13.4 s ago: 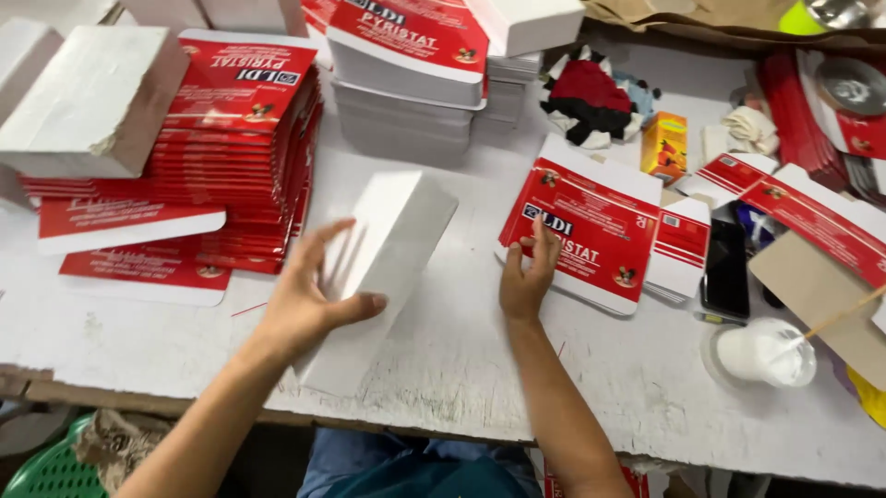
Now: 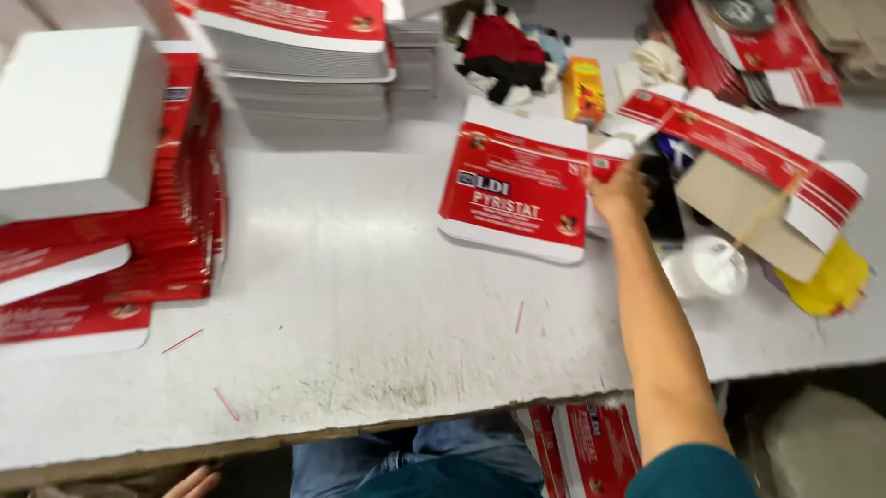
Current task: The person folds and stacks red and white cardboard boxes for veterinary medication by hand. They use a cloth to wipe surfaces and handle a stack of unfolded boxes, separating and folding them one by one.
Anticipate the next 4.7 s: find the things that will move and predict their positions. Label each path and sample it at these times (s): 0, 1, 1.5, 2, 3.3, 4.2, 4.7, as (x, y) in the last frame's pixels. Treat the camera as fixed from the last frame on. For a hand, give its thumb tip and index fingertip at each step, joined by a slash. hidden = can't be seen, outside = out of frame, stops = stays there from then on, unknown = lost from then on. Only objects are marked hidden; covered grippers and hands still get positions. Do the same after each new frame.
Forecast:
red and white Pyristat carton: (523, 183) (433, 419) (456, 386) (460, 377) stops
left hand: (165, 484)/(167, 478) (319, 333)/(328, 312) (378, 341)/(366, 292) (424, 349)/(394, 299) (423, 349)/(380, 296) (421, 350)/(379, 297) (427, 366)/(381, 302)
right hand: (581, 178)/(644, 153) (599, 345)/(606, 283) (573, 343)/(594, 279) (805, 219)/(869, 203) (710, 272)/(743, 249) (698, 279)/(723, 263) (691, 288)/(674, 263)

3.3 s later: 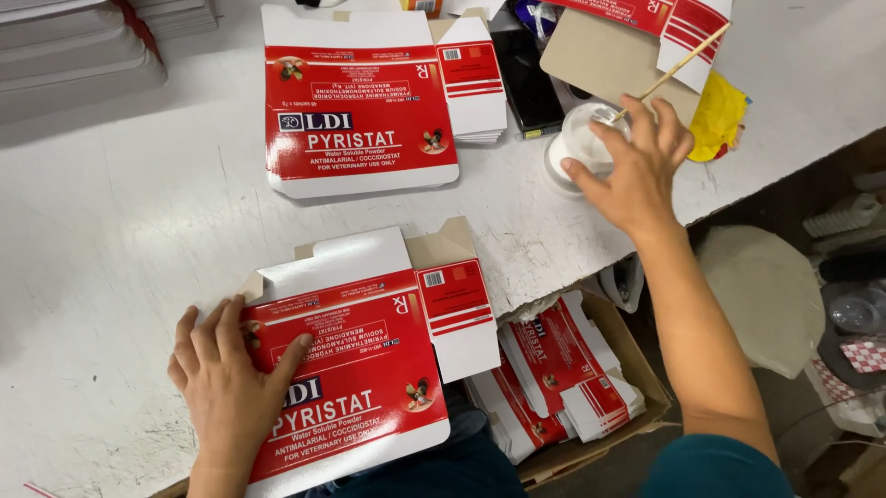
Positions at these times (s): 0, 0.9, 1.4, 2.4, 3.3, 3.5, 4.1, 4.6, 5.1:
red and white Pyristat carton: (357, 360) (354, 362) (357, 359) (334, 374) (343, 380) (341, 399) (306, 382) (329, 374) (323, 399)
left hand: (307, 344)/(235, 305) (305, 346)/(235, 306) (316, 361)/(238, 312) (314, 362)/(226, 316) (220, 341)/(215, 300) (218, 347)/(226, 322) (302, 330)/(211, 277) (261, 332)/(271, 307) (270, 333)/(238, 340)
right hand: (575, 165)/(599, 131) (568, 175)/(586, 151) (553, 190)/(532, 169) (300, 302)/(263, 291) (425, 246)/(448, 174) (404, 277)/(406, 223) (353, 252)/(367, 201) (425, 269)/(437, 197) (415, 246)/(397, 204)

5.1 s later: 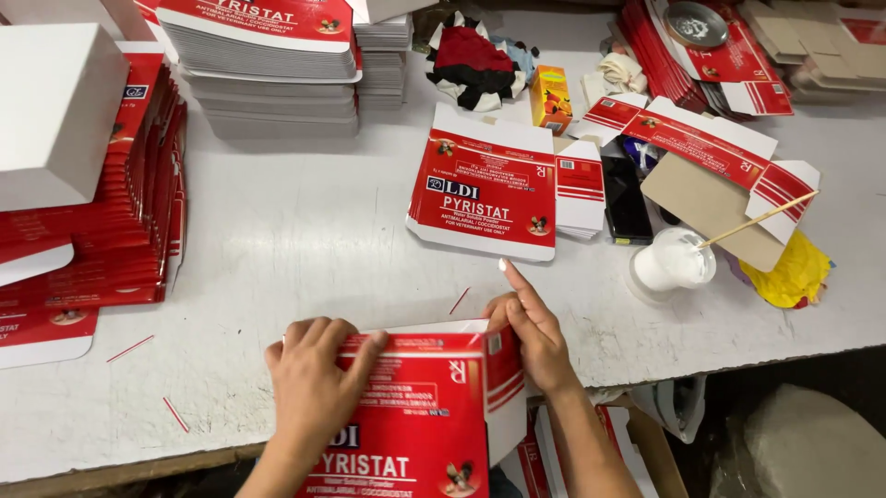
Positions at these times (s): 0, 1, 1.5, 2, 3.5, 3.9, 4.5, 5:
red and white Pyristat carton: (408, 412) (394, 387) hidden hidden hidden hidden hidden hidden
red and white Pyristat carton: (494, 184) (490, 169) (402, 378) (378, 386) (409, 376) (415, 375) (411, 374) (408, 379)
left hand: (384, 342)/(351, 342) (394, 355)/(402, 316) (317, 327)/(343, 339) (263, 322)/(292, 322) (388, 367)/(334, 310) stops
right hand: (516, 301)/(507, 264) (513, 221)/(512, 180) (516, 301)/(548, 248) (514, 305)/(542, 260) (507, 321)/(558, 275) stops

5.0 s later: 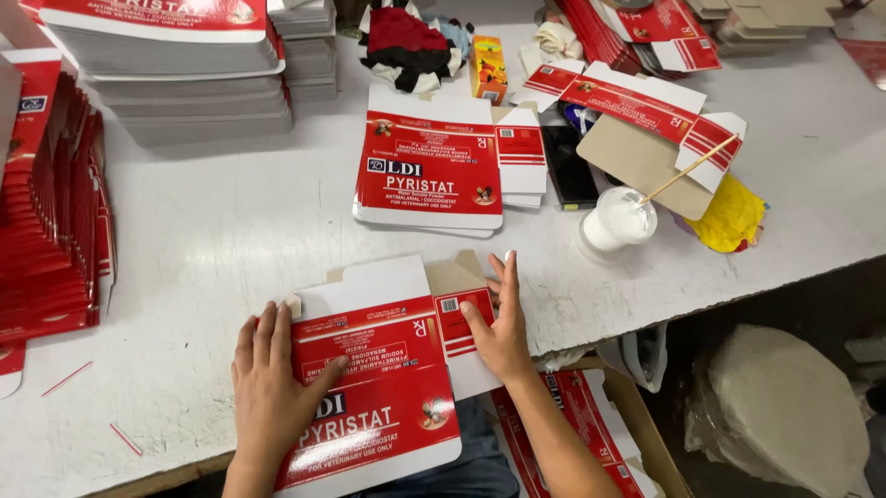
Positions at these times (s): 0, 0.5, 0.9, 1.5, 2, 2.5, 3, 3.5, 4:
left hand: (346, 362)/(282, 309) (345, 361)/(281, 309) (344, 370)/(285, 316) (352, 364)/(293, 308) (356, 362)/(295, 306) (354, 368)/(286, 313) (359, 373)/(291, 321) (361, 368)/(286, 323) (342, 354)/(280, 334)
right hand: (463, 304)/(513, 254) (464, 306)/(511, 256) (469, 305)/(518, 260) (598, 229)/(627, 207) (594, 226)/(618, 214) (675, 230)/(663, 212) (509, 284)/(491, 266) (361, 326)/(332, 304) (424, 306)/(428, 253)

